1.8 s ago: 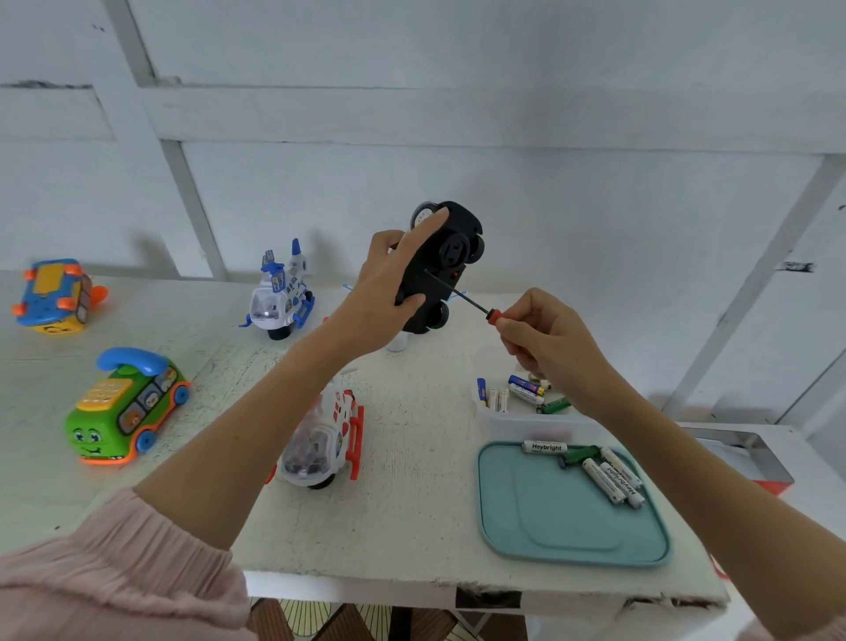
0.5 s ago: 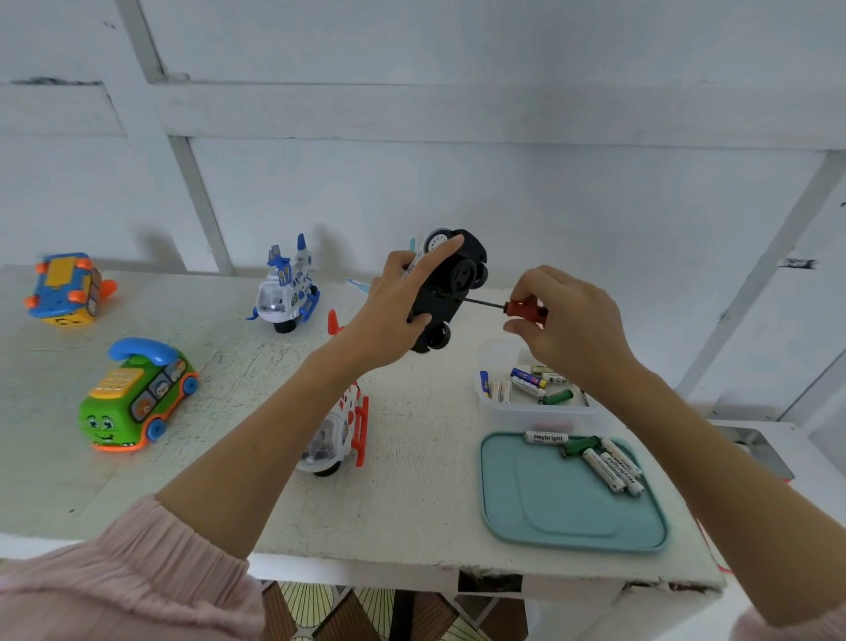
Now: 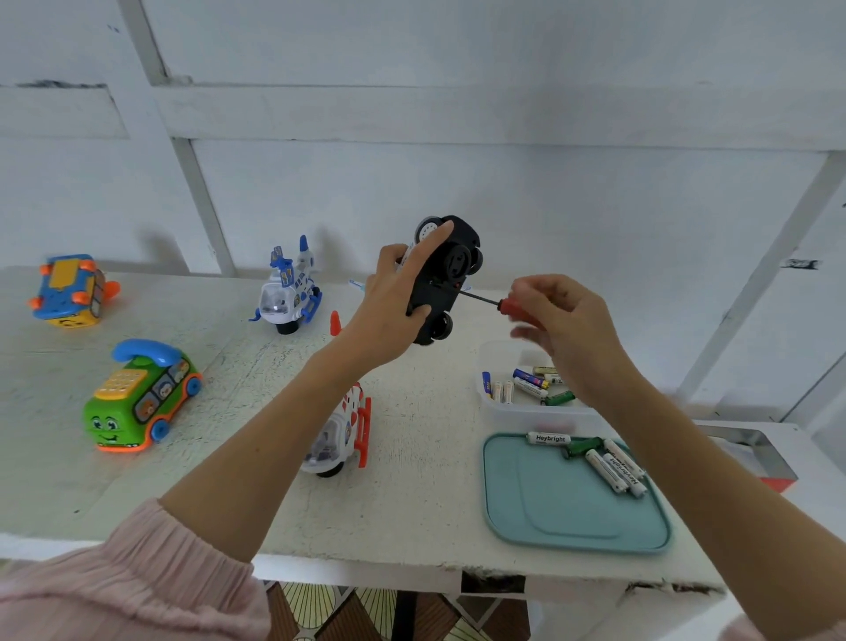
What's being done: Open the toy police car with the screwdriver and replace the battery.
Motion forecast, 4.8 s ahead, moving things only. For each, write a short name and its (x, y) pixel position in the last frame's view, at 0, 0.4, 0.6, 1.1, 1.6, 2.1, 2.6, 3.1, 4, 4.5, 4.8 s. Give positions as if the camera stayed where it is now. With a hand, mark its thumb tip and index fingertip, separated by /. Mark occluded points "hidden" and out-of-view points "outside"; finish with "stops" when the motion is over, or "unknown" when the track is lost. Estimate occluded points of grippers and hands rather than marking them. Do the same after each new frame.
toy police car with black underside: (442, 278) (435, 276) (436, 281) (432, 279) (432, 278) (429, 274) (404, 267) (436, 284) (447, 280) (451, 291) (432, 297)
red-handled screwdriver: (504, 305) (504, 297) (502, 302) (499, 305) (496, 310) (482, 309) (496, 290) (515, 275) (552, 221) (531, 231) (537, 235)
black battery cover: (431, 303) (426, 303) (426, 307) (423, 305) (424, 303) (421, 301) (421, 290) (458, 301) (463, 257) (459, 264) (431, 267)
left hand: (416, 302)/(448, 220) (412, 302)/(443, 217) (413, 304)/(441, 224) (410, 305)/(432, 221) (411, 305)/(428, 222) (411, 302)/(416, 219) (421, 287)/(355, 222) (420, 286)/(366, 215) (443, 298)/(425, 229) (466, 324)/(423, 238) (447, 324)/(401, 232)
right hand: (519, 283)/(511, 288) (509, 297)/(511, 284) (523, 280)/(516, 292) (505, 300)/(507, 287) (513, 283)/(497, 312) (485, 306)/(486, 320) (457, 283)/(462, 289) (468, 294)/(460, 278) (508, 226)/(501, 222) (485, 240)/(474, 250) (494, 237)/(486, 252)

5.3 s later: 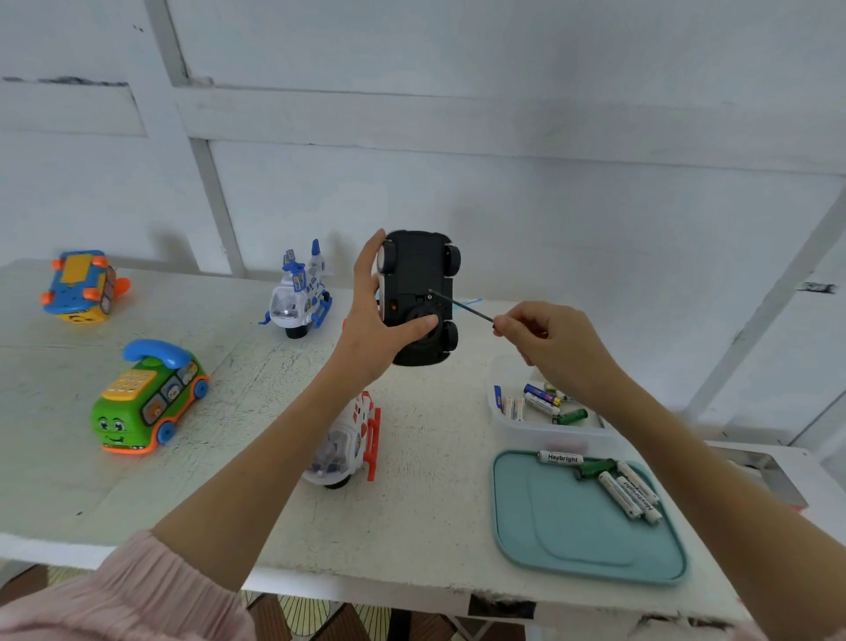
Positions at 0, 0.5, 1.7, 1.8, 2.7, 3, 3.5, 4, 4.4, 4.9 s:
toy police car with black underside: (418, 296) (411, 293) (426, 286) (427, 286) (433, 297) stops
red-handled screwdriver: (490, 320) (488, 323) (501, 316) (503, 314) (511, 323) (515, 322) (520, 319) (518, 324) (518, 316) (515, 330)
black battery cover: (419, 266) (412, 264) (430, 257) (431, 257) (438, 270) stops
left hand: (432, 317)/(386, 232) (427, 316)/(382, 232) (442, 309)/(406, 224) (442, 307)/(407, 222) (433, 313)/(416, 237) (431, 315)/(413, 233) (436, 316)/(427, 232) (431, 316)/(426, 236) (429, 317)/(419, 235) (430, 316)/(420, 231)
right hand: (497, 312)/(497, 333) (493, 315)/(493, 337) (506, 306)/(509, 327) (510, 306)/(510, 326) (507, 324)/(517, 321) (510, 328)/(519, 317) (521, 312)/(525, 304) (538, 297)/(525, 318) (533, 297)/(533, 296) (516, 329)/(513, 341)

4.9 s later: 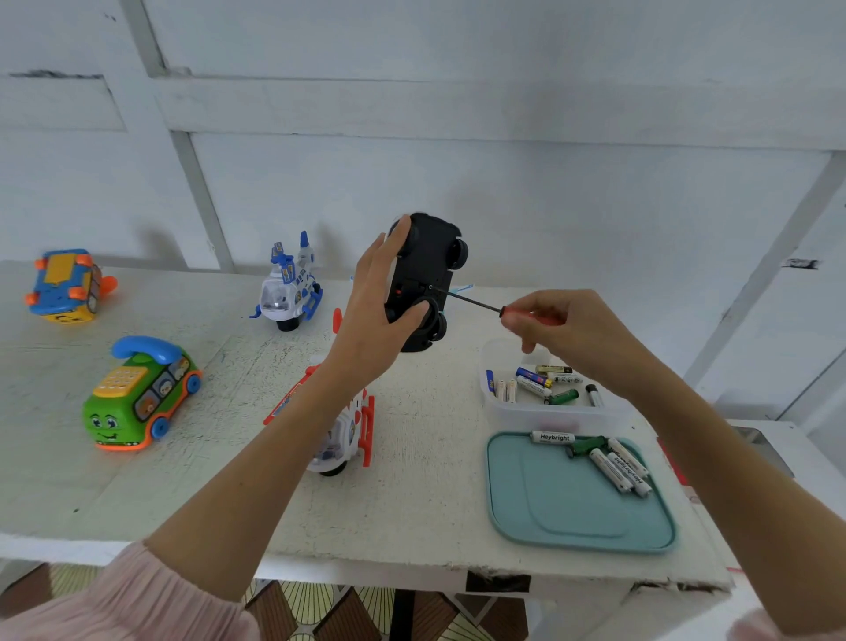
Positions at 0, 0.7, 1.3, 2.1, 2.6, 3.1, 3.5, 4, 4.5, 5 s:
toy police car with black underside: (424, 280) (428, 285) (426, 293) (425, 304) (427, 309) (431, 338) (444, 358) (443, 357) (426, 322) (431, 324)
red-handled screwdriver: (504, 312) (512, 313) (498, 325) (508, 336) (507, 331) (497, 352) (502, 366) (508, 363) (549, 390) (468, 452)
black battery cover: (430, 254) (432, 258) (426, 265) (422, 274) (423, 279) (430, 307) (455, 325) (458, 325) (496, 372) (425, 450)
left hand: (419, 301)/(405, 215) (423, 306)/(407, 218) (426, 308)/(393, 236) (425, 305)/(384, 244) (429, 313)/(387, 250) (431, 333)/(405, 276) (448, 352)/(434, 288) (448, 352)/(438, 288) (427, 328)/(403, 259) (429, 333)/(404, 260)
right hand: (504, 311)/(502, 322) (515, 313)/(510, 314) (499, 324)/(493, 323) (512, 339)/(504, 336) (508, 331)/(504, 327) (493, 357)/(474, 317) (486, 370)/(458, 330) (499, 360)/(474, 323) (547, 391)/(511, 369) (461, 452)/(427, 438)

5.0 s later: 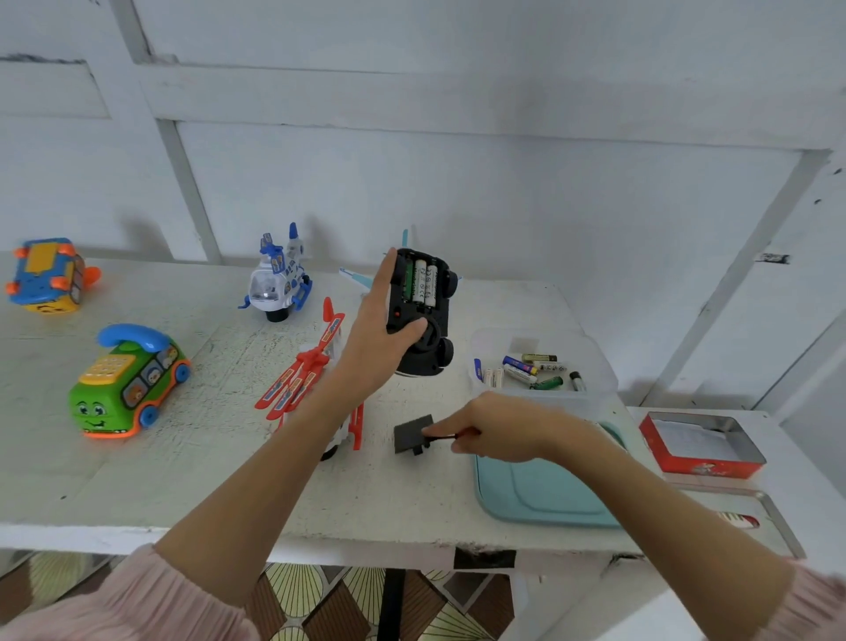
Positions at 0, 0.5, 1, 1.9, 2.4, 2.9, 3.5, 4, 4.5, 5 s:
toy police car with black underside: (420, 311) (434, 306) (480, 299) (502, 305) (509, 305) (511, 302) (515, 301) (508, 296) (517, 296) (521, 301)
red-handled screwdriver: (456, 435) (520, 404) (550, 324) (582, 298) (586, 296) (593, 299) (593, 302) (601, 294) (597, 288) (607, 298)
white AA battery: (431, 286) (449, 282) (495, 274) (521, 286) (529, 296) (534, 299) (536, 302) (519, 382) stops
white AA battery: (420, 282) (439, 277) (485, 268) (512, 278) (523, 289) (530, 291) (534, 292) (526, 279) (534, 276) (541, 285)
green AA battery: (408, 279) (427, 273) (477, 264) (504, 273) hidden hidden hidden (523, 271) (529, 268) (540, 274)
left hand: (419, 319)/(394, 248) (430, 325)/(423, 246) (477, 314)/(471, 232) (494, 321)/(507, 246) (493, 316)/(531, 260) (496, 314)/(539, 266) (499, 312)/(544, 265) (498, 306)/(531, 249) (510, 306)/(535, 244) (512, 311)/(551, 253)
right hand: (450, 435)/(417, 422) (521, 411)/(490, 404) (550, 323)/(526, 306) (580, 297)/(558, 274) (585, 289)/(567, 279) (592, 295)/(577, 292) (593, 297)/(577, 291) (600, 290)/(581, 282) (595, 285)/(575, 273) (605, 298)/(589, 293)

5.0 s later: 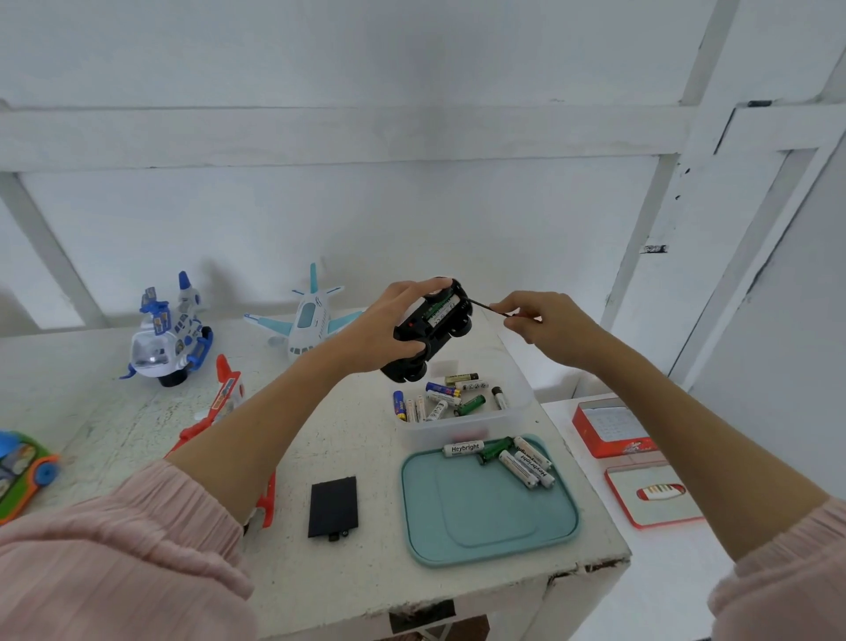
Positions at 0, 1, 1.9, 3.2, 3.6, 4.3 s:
toy police car with black underside: (427, 329) (435, 307) (434, 317) (441, 331) (430, 316) (350, 324)
red-handled screwdriver: (508, 315) (479, 320) (462, 330) (514, 335) (512, 356) (349, 527)
green AA battery: (438, 303) (436, 278) (429, 288) (463, 342) (470, 406) (470, 406)
left hand: (420, 340)/(448, 278) (438, 321)/(442, 251) (432, 328)/(429, 262) (430, 344)/(467, 295) (425, 330)/(441, 267) (352, 337)/(323, 262)
right hand: (506, 315)/(491, 311) (479, 320)/(459, 310) (477, 344)/(460, 323) (519, 331)/(501, 326) (512, 358)/(492, 347) (371, 512)/(349, 515)

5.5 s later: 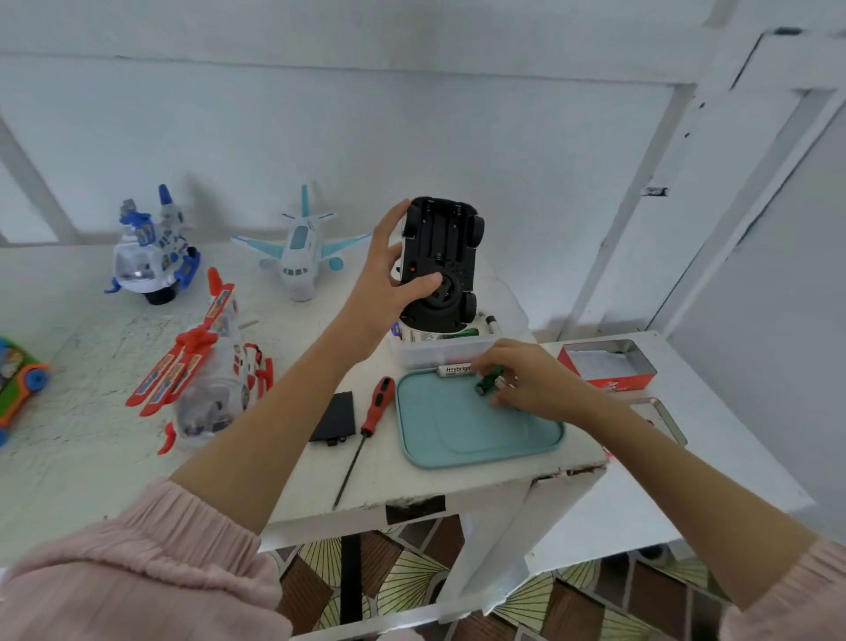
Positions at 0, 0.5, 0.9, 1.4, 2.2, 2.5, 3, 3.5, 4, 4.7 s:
toy police car with black underside: (439, 264) (418, 269) (423, 273) (426, 267) (440, 275) (445, 280) (441, 295) stops
green AA battery: (489, 381) (487, 274) (462, 241) (442, 242) (458, 246) (461, 253) (454, 268) (451, 270) (450, 265) (449, 259)
white AA battery: (516, 394) (516, 394) (516, 394) (516, 394) (516, 394) (516, 394) (516, 394) (504, 372) (450, 271) (437, 263)
left hand: (439, 280)/(414, 205) (422, 284)/(390, 208) (432, 289)/(400, 209) (430, 283)/(404, 204) (446, 288)/(417, 206) (447, 295)/(423, 213) (441, 308)/(414, 235) stops
right hand: (491, 398)/(470, 368) (486, 285)/(479, 277) (458, 245)/(453, 231) (452, 266)/(443, 255) (462, 259)/(460, 230) (469, 262)/(466, 223) (517, 407)/(486, 375) (497, 372)/(485, 368) (443, 276)/(439, 264) (432, 273)/(439, 253)

